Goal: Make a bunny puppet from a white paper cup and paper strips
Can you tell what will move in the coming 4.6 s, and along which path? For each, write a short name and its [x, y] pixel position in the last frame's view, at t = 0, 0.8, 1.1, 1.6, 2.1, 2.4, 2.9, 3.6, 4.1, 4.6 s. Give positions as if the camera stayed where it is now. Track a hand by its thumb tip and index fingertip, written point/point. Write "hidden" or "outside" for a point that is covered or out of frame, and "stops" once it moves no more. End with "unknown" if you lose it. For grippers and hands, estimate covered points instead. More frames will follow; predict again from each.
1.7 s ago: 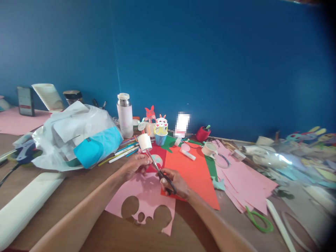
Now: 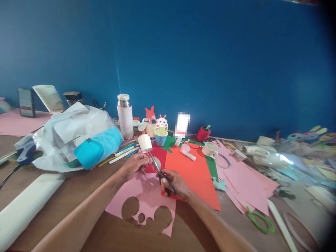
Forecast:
left hand: [152, 160]/[149, 163] [150, 159]/[150, 164] [152, 159]/[149, 165] [152, 160]/[148, 166] [151, 161]/[147, 166] [152, 161]/[149, 166] [149, 164]/[148, 166] [148, 166]/[148, 166] [147, 160]/[144, 165] [149, 161]/[146, 166]

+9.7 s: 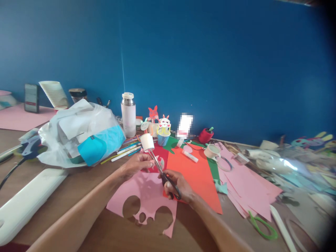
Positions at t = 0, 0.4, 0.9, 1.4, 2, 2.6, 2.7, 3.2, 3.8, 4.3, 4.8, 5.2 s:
black-handled scissors: [164, 177] [163, 178] [163, 179] [163, 179] [164, 178] [172, 168] [174, 167] [175, 167] [170, 162] [169, 165] stops
small pink paper piece: [154, 162] [154, 163] [154, 164] [154, 165] [153, 165] [162, 154] [161, 152] [160, 157] [156, 153] [157, 152] [159, 154] [159, 154]
left hand: [154, 163]/[153, 165] [154, 166]/[153, 169] [154, 167]/[153, 169] [154, 168]/[153, 170] [155, 166]/[154, 168] [162, 157]/[161, 159] [162, 154]/[160, 158] [161, 154]/[159, 159] [158, 152]/[156, 157] [158, 153]/[156, 156] [161, 153]/[157, 158] [162, 154]/[157, 158]
right hand: [165, 183]/[161, 178] [165, 186]/[159, 180] [166, 188]/[158, 180] [165, 187]/[159, 180] [165, 185]/[160, 179] [177, 174]/[168, 171] [179, 174]/[170, 170] [179, 175]/[171, 168] [174, 168]/[167, 163] [171, 172]/[165, 167] stops

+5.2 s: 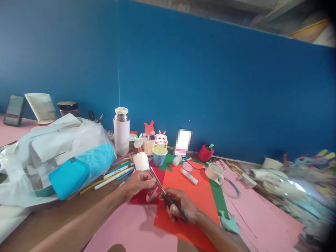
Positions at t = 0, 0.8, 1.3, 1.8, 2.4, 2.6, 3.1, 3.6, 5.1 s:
black-handled scissors: [166, 197] [167, 197] [167, 198] [167, 197] [167, 198] [167, 198] [167, 198] [167, 198] [175, 187]
left hand: [158, 181]/[152, 186] [156, 182]/[152, 188] [156, 182]/[152, 188] [156, 180]/[152, 185] [155, 182]/[151, 185] [154, 182]/[151, 185] [153, 182]/[150, 185] [152, 183]/[152, 185] [153, 174]/[152, 179]
right hand: [172, 209]/[162, 200] [169, 209]/[162, 200] [169, 209]/[162, 201] [168, 208]/[162, 200] [167, 209]/[162, 200] [167, 210]/[162, 200] [167, 210]/[162, 200] [169, 210]/[163, 201] [173, 197]/[170, 184]

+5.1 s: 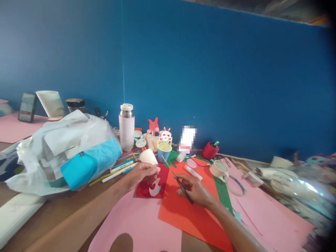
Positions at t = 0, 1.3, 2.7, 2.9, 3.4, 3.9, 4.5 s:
black-handled scissors: [179, 182] [182, 183] [170, 185] stops
right hand: [177, 192]/[175, 179] [191, 191]/[186, 186] [172, 195]/[170, 191] stops

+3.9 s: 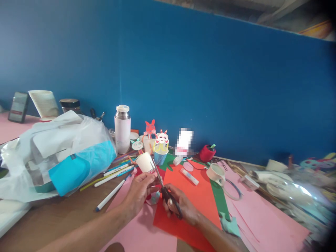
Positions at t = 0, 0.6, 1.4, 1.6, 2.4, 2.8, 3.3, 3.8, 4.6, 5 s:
black-handled scissors: [165, 190] [165, 191] [166, 192] [166, 192] [167, 192] [173, 187] [179, 183] [182, 188] [185, 186] [185, 186]
small pink paper piece: [155, 174] [155, 175] [154, 175] [154, 175] [154, 177] [153, 174] [154, 172] [155, 172] [166, 185] [169, 187]
left hand: [156, 175]/[157, 178] [157, 176]/[156, 179] [156, 176]/[155, 179] [155, 177]/[155, 179] [155, 177]/[155, 179] [154, 174]/[154, 179] [153, 173]/[157, 174] [155, 174]/[157, 178] [168, 187]/[167, 195] [169, 189]/[167, 196]
right hand: [168, 201]/[163, 196] [168, 200]/[164, 195] [168, 202]/[164, 197] [169, 201]/[164, 196] [170, 202]/[165, 197] [175, 195]/[171, 186] [189, 192]/[182, 187] [190, 188]/[188, 192] [169, 187]/[168, 190] [171, 189]/[172, 193]

